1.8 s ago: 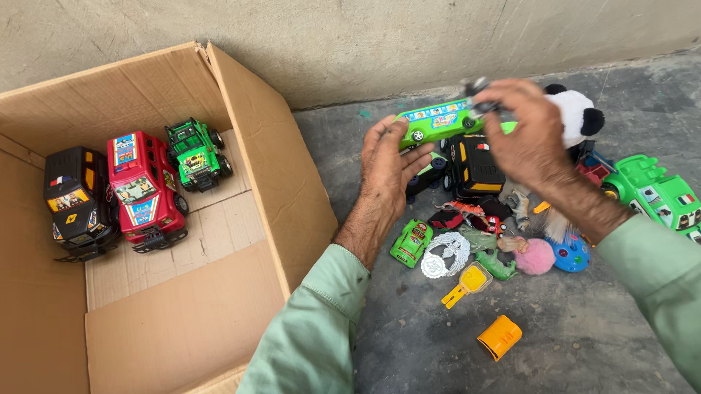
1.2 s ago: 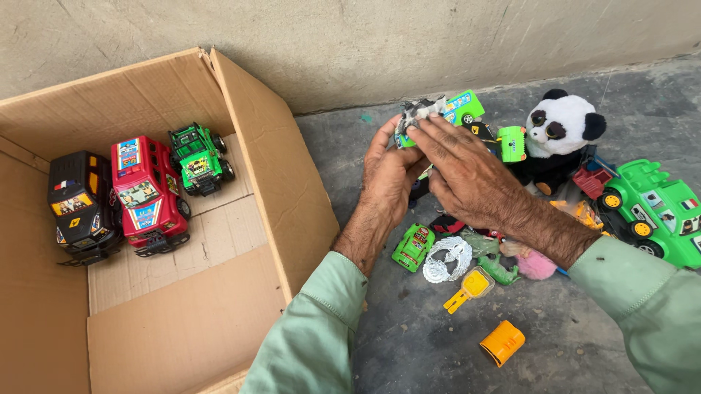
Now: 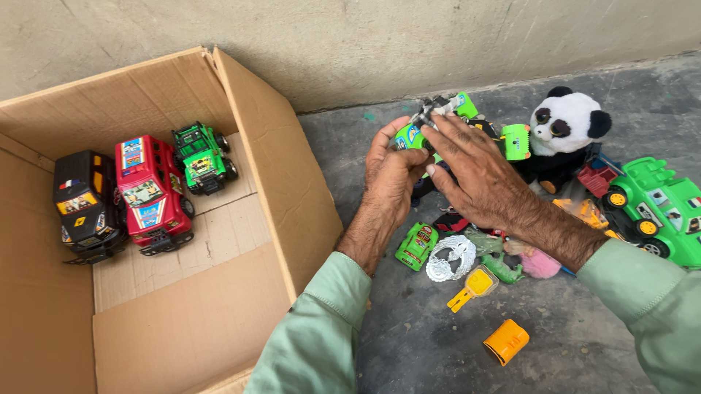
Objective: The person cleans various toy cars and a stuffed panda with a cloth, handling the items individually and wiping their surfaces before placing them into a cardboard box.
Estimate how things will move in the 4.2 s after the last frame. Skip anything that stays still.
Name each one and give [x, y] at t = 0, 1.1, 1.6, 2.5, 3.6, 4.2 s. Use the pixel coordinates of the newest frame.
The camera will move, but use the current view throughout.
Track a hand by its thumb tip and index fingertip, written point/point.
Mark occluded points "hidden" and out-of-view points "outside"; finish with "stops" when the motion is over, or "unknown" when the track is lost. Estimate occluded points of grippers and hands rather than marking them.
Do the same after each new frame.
green toy bus: [432, 123] [431, 125] [435, 130] [406, 118] [430, 141] [437, 130]
black and white checkered cloth: [436, 108] [452, 103] [446, 94] [487, 105] [467, 119] [472, 106]
left hand: [423, 153]/[409, 120] [413, 149]/[403, 121] [398, 131]/[414, 131] [354, 120]/[389, 137] [390, 143]/[401, 133] [426, 147]/[413, 124]
right hand: [433, 169]/[429, 125] [444, 163]/[442, 119] [441, 149]/[437, 108] [532, 88]/[526, 90] [484, 121]/[475, 119] [461, 142]/[476, 99]

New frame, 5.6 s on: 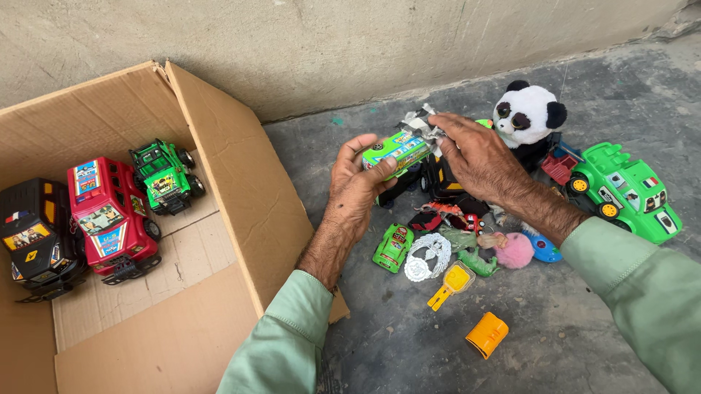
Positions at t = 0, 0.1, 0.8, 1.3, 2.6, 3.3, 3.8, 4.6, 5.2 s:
green toy bus: [396, 152] [395, 152] [385, 158] [401, 158] [392, 180] [399, 182] [399, 170] [350, 145] [175, 99]
black and white checkered cloth: [422, 124] [421, 119] [399, 133] [428, 126] [401, 147] [460, 159] [403, 203] stops
left hand: [390, 160]/[377, 141] [393, 166]/[379, 139] [396, 173]/[385, 146] [391, 181]/[382, 145] [393, 168]/[383, 143] [397, 170]/[385, 147] [369, 157]/[354, 143] [329, 178]/[308, 137] [216, 145]/[197, 143]
right hand: [440, 141]/[432, 117] [442, 142]/[431, 118] [407, 173]/[390, 141] [445, 141]/[441, 120] [414, 164]/[404, 133] [485, 145]/[482, 127] [428, 163]/[420, 141] [370, 151]/[367, 110] [214, 172]/[201, 131]

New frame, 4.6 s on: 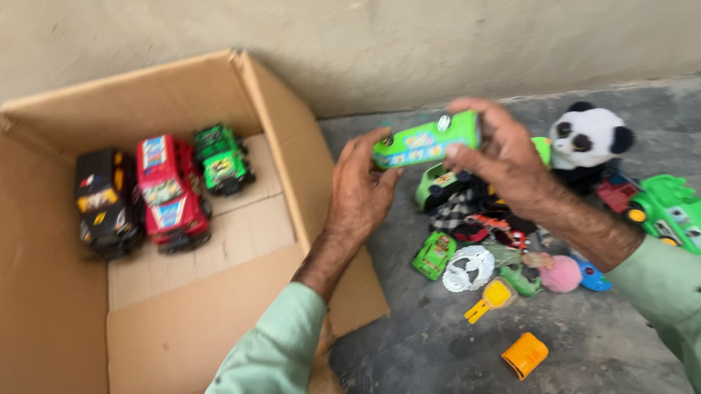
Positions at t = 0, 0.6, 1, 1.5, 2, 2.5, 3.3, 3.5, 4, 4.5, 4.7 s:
green toy bus: [427, 140] [303, 69] [262, 95] [279, 127] [294, 134] [303, 142] [301, 137] [302, 137] [302, 149] [278, 121] [286, 143]
left hand: [399, 169]/[387, 127] [300, 122]/[280, 119] [257, 140]/[250, 134] [271, 157]/[263, 151] [282, 160]/[275, 155] [288, 160]/[296, 160] [288, 163]/[291, 154] [283, 165]/[299, 164] [288, 167]/[280, 161] [276, 143]/[260, 139] [251, 140]/[228, 121]
right hand: [449, 149]/[450, 108] [303, 146]/[294, 106] [262, 141]/[247, 118] [259, 132]/[264, 149] [284, 125]/[275, 143] [270, 142]/[283, 156] [287, 141]/[285, 158] [285, 141]/[285, 161] [246, 102]/[269, 129] [236, 136]/[260, 129] [234, 134]/[262, 125]

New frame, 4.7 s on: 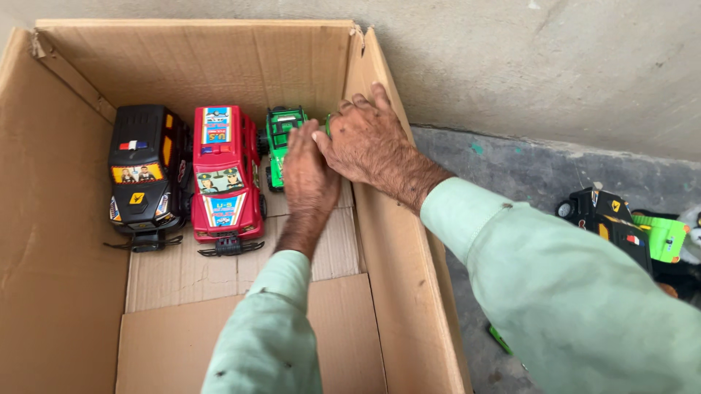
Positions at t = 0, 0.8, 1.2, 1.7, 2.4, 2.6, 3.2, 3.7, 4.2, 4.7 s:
black toy police SUV: [608, 228] [608, 228] [608, 228] [608, 228] [619, 246] [616, 246] [662, 229] [652, 226] [601, 274] [595, 251]
left hand: [333, 146]/[312, 116] [465, 170]/[467, 135] [547, 217]/[554, 180] [558, 266]/[564, 228] [568, 305]/[563, 264] [564, 303]/[561, 260] [576, 290]/[576, 248] [566, 242]/[565, 184] [516, 287]/[559, 214] [530, 282]/[529, 214]
right hand: [321, 137]/[350, 130] [481, 197]/[485, 153] [609, 227]/[619, 192] [607, 263]/[618, 241] [572, 274]/[614, 246] [573, 275]/[628, 249] [628, 263]/[680, 246] [638, 272]/[683, 249] [621, 305]/[646, 285] [626, 279]/[654, 250]

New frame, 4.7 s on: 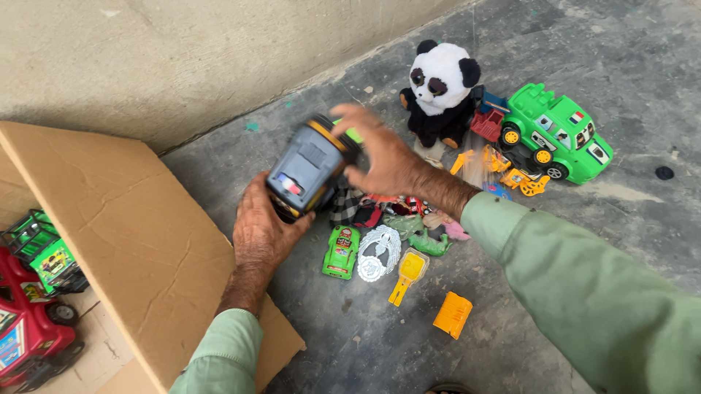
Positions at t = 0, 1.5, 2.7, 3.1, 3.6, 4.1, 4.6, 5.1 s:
black and white checkered cloth: [344, 205] [346, 205] [410, 52] outside [330, 68] outside [413, 11] [346, 79]
black toy police SUV: [309, 169] [278, 166] [361, 121] [390, 99] [255, 92] [335, 144] [400, 151] [370, 197]
left hand: [310, 219]/[261, 171] [300, 210]/[238, 180] [365, 114]/[283, 99] [385, 98]/[290, 76] [293, 70]/[206, 91] [348, 127]/[264, 97] [349, 189]/[309, 95] [323, 180]/[350, 105]
right hand: [353, 170]/[342, 138] [359, 231]/[354, 213] [381, 70]/[397, 58] [413, 0]/[427, 1] [336, 93]/[339, 78] outside [402, 5]/[398, 27] [351, 80]/[336, 78]

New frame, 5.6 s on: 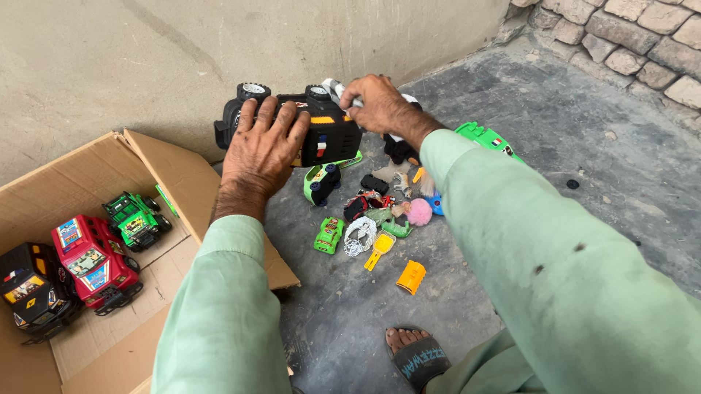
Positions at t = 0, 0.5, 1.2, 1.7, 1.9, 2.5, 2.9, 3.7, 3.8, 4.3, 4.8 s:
black and white checkered cloth: [338, 92] [338, 89] [302, 82] [308, 73] [325, 69] [359, 39] [364, 39] [364, 93] [370, 82] [363, 94] [354, 93]
black toy police SUV: [296, 129] [313, 126] [337, 141] [334, 145] [338, 146] [342, 117] [350, 117] [314, 110] [310, 116] [305, 126] [301, 124]
left hand: [291, 144]/[303, 110] [315, 141]/[328, 113] [329, 149]/[347, 127] [310, 145]/[332, 124] [311, 145]/[337, 126] [304, 132]/[302, 73] [341, 122]/[310, 112] [305, 147]/[278, 91] [297, 148]/[288, 91] [287, 154]/[294, 97] [289, 151]/[288, 97]
right hand: [349, 112]/[342, 109] [338, 93]/[326, 90] [311, 83]/[299, 74] [319, 92]/[322, 84] [322, 83]/[330, 74] [349, 52]/[350, 64] [353, 50]/[361, 59] [374, 89]/[363, 78] [374, 85]/[369, 77] [365, 93]/[356, 83] [355, 93]/[358, 93]

